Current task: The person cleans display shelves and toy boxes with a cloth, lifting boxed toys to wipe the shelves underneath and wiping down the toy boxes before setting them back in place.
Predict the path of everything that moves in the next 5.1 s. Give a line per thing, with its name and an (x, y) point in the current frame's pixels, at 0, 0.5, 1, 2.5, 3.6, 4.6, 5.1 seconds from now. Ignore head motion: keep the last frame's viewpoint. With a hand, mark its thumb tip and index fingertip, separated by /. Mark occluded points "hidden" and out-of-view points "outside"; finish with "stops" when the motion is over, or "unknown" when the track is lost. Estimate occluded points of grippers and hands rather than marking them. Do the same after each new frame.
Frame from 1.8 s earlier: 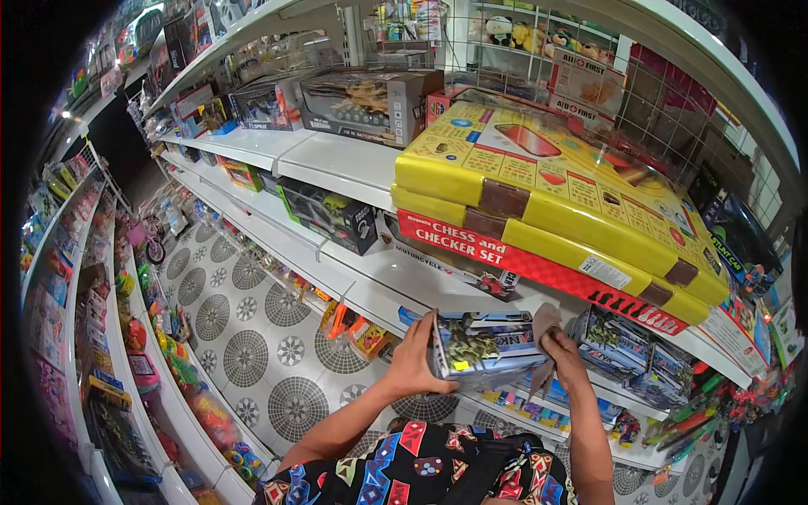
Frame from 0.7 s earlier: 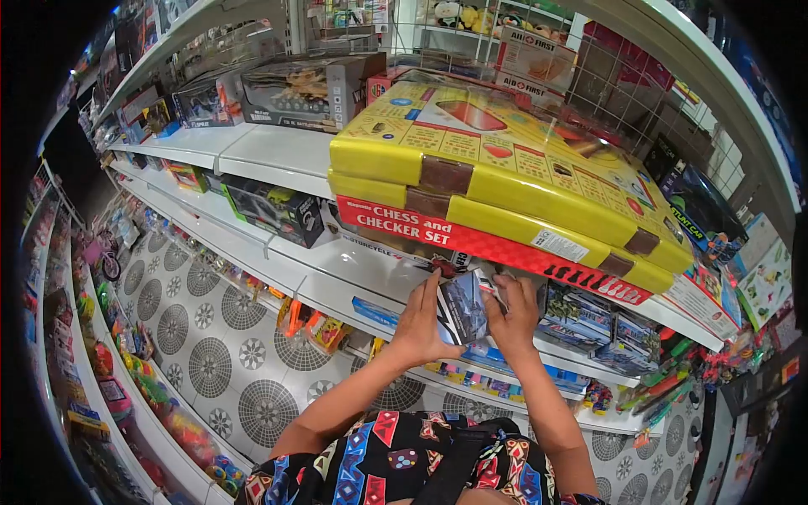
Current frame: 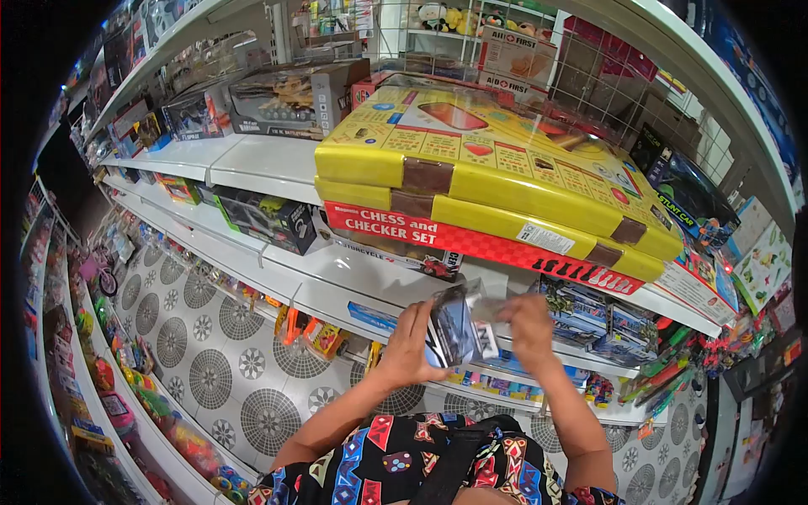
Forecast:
grey cleaning cloth: (486, 307) (428, 320) (501, 345) (607, 311) hidden hidden (560, 340)
blue toy tank box: (458, 327) (452, 367) (426, 313) (396, 275) stops
blue toy tank box: (572, 312) (572, 312) (572, 312) (569, 315) (524, 315) stops
left hand: (445, 367)/(428, 301) (432, 396)/(435, 346) (409, 357)/(374, 297) (503, 341)/(503, 298) (523, 345)/(503, 290) (510, 355)/(497, 292) (514, 337)/(495, 285)
right hand: (511, 320)/(502, 315) (445, 331)/(432, 324) (489, 303)/(485, 316) (609, 303)/(620, 297) (552, 300)/(550, 292) (571, 298)/(557, 294) (563, 328)/(557, 332)

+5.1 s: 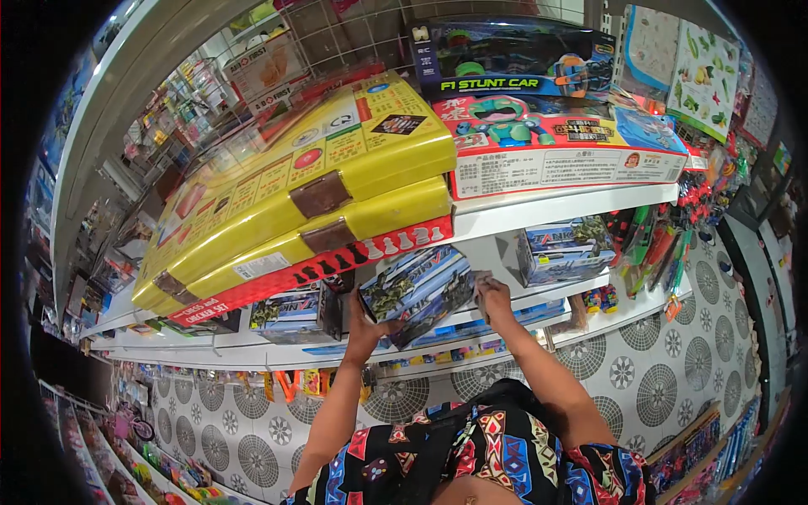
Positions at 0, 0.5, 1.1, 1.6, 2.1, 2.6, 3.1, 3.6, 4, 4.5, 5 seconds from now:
grey cleaning cloth: (481, 293) (392, 305) (461, 279) (426, 334) (473, 267) (394, 280) (355, 308) (372, 315) (410, 291) (475, 242) hidden
blue toy tank box: (418, 294) (415, 279) (395, 295) (388, 289) (411, 297) (422, 285) (425, 281) (414, 289) (413, 295) (390, 319) (378, 334)
left hand: (401, 325)/(363, 282) (380, 301)/(360, 285) (354, 313)/(371, 296) (363, 307)/(382, 293) (409, 330)/(363, 298) (420, 340)/(366, 303) (410, 334)/(383, 310) (415, 340)/(354, 305) (420, 341)/(365, 308) (395, 368)/(344, 336) (380, 383)/(330, 352)
right hand: (478, 280)/(474, 286) (397, 333)/(394, 309) (473, 243)/(465, 238) (423, 327)/(427, 303) (483, 234)/(484, 219) (395, 292)/(392, 276) (378, 330)/(363, 318) (381, 312)/(375, 312) (371, 300)/(373, 302) (458, 196)/(462, 177) (469, 232)/(471, 218)

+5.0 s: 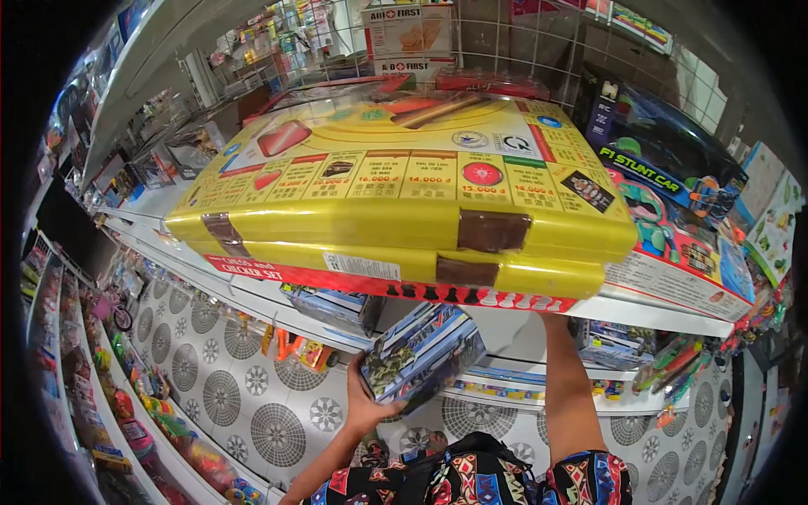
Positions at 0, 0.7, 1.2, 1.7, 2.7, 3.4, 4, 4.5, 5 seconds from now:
grey cleaning cloth: hidden hidden (425, 357) (458, 382) (521, 428) (524, 387) (481, 312) (486, 307) (411, 345)
blue toy tank box: (422, 355) (353, 408) (353, 406) (342, 410) (488, 345) (472, 307) (449, 289) (449, 285) (449, 281)
left hand: (406, 404)/(363, 352) (348, 460)/(295, 421) (346, 453)/(292, 413) (332, 461)/(278, 418) (458, 395)/(428, 326) (435, 330)/(423, 298) (429, 289)/(423, 282) (436, 306)/(411, 285) (284, 306)/(272, 297)
right hand: (534, 282)/(541, 270) (433, 269)/(436, 257) (438, 362)/(429, 357) (523, 289)/(533, 279) (523, 423)/(528, 415) (527, 377)/(546, 354) (485, 295)/(491, 292) (489, 289)/(496, 283) (408, 328)/(416, 308)

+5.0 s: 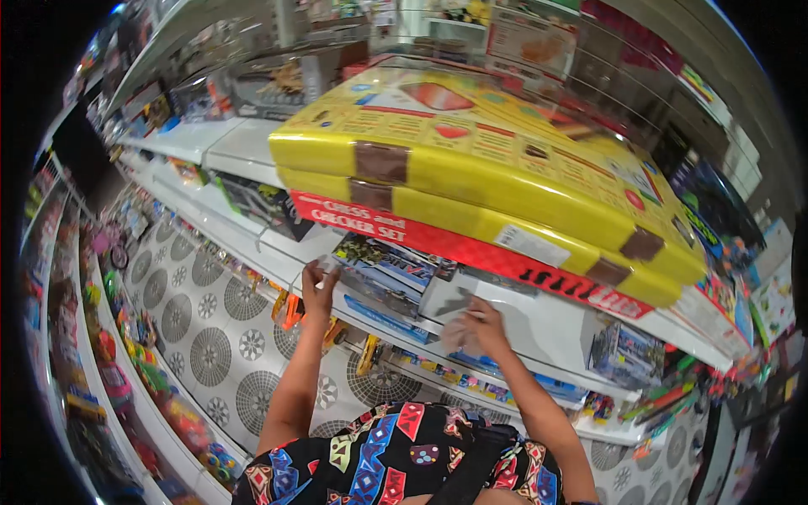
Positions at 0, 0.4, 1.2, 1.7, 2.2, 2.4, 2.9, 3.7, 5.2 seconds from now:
grey cleaning cloth: (458, 335) (421, 349) (542, 362) (538, 293) (532, 309) (531, 304) (525, 304) (565, 333) (556, 354)
blue toy tank box: (385, 278) (392, 275) (529, 303) (516, 274) (508, 277) (509, 278) (504, 279) (515, 285) (515, 285)
left hand: (334, 272)/(319, 261) (348, 284)/(342, 276) (501, 333)/(479, 280) (509, 271)/(490, 231) (503, 280)/(478, 242) (504, 278)/(483, 243) (503, 282)/(498, 256) (519, 357)/(532, 333) (521, 390)/(560, 360)
right hand: (459, 317)/(468, 298) (421, 330)/(444, 291) (549, 348)/(579, 317) (548, 275)/(556, 265) (538, 290)/(553, 273) (535, 290)/(548, 274) (532, 285)/(546, 270) (564, 331)/(580, 322) (562, 359)/(564, 352)

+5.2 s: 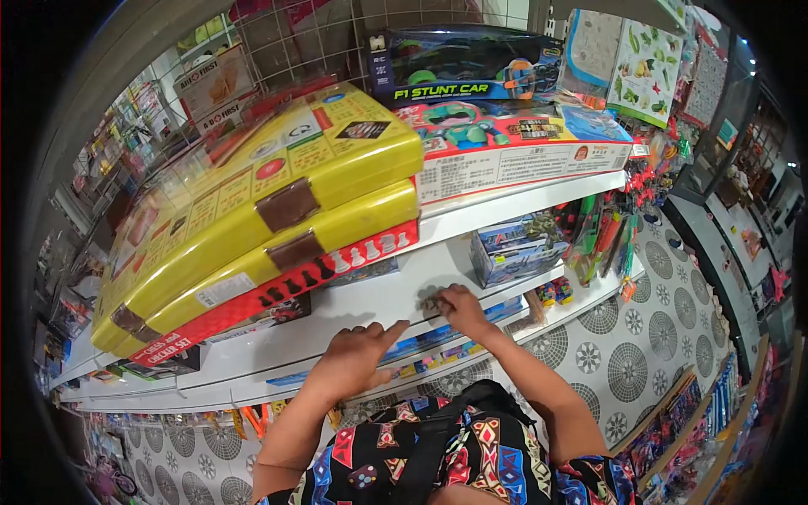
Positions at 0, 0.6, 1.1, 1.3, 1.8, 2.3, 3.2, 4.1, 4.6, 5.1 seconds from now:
grey cleaning cloth: (433, 304) (483, 256) (560, 222) (556, 230) (540, 235) (521, 241) (474, 266) (511, 260) (516, 317) (476, 255)
blue toy tank box: (519, 249) (532, 245) (517, 251) (518, 254) (503, 271) (490, 278) (482, 276) (474, 275) (478, 275) (483, 286)
left hand: (388, 374)/(402, 324) (501, 284)/(464, 225) (506, 277)/(471, 225) (500, 283)/(467, 232) (495, 295)/(455, 250) (477, 283)/(445, 281) (453, 284)/(453, 294) (465, 284)/(445, 294) (469, 289)/(448, 298) (491, 318)/(430, 281)
right hand: (443, 304)/(438, 297) (484, 257)/(482, 234) (561, 222)/(556, 220) (558, 224)/(549, 221) (541, 261)/(535, 266) (525, 240)/(524, 222) (478, 274)/(469, 249) (507, 260)/(504, 251) (510, 304)/(501, 294) (495, 263)/(476, 244)

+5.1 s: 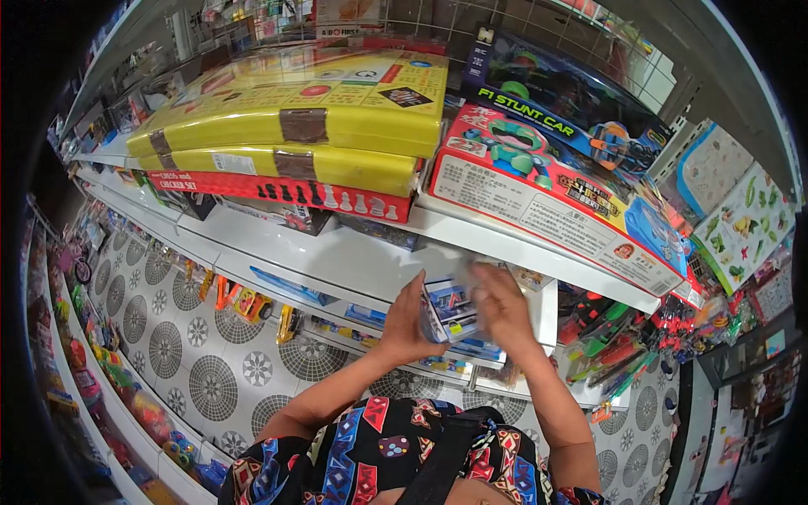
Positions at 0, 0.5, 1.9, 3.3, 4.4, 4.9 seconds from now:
grey cleaning cloth: (468, 278) (488, 270) (434, 282) (424, 269) (492, 270) (504, 326)
blue toy tank box: (462, 311) (450, 307) (467, 317) (449, 317) (440, 299) (439, 299)
left hand: (446, 342)/(417, 272) (427, 346)/(396, 279) (436, 363)/(414, 294) (434, 353)/(400, 279) (412, 338)/(373, 271) (407, 333)/(376, 273)
right hand: (480, 297)/(474, 268) (499, 278)/(495, 264) (449, 309)/(443, 289) (432, 272)/(436, 269) (504, 279)/(504, 284) (504, 297)/(493, 308)

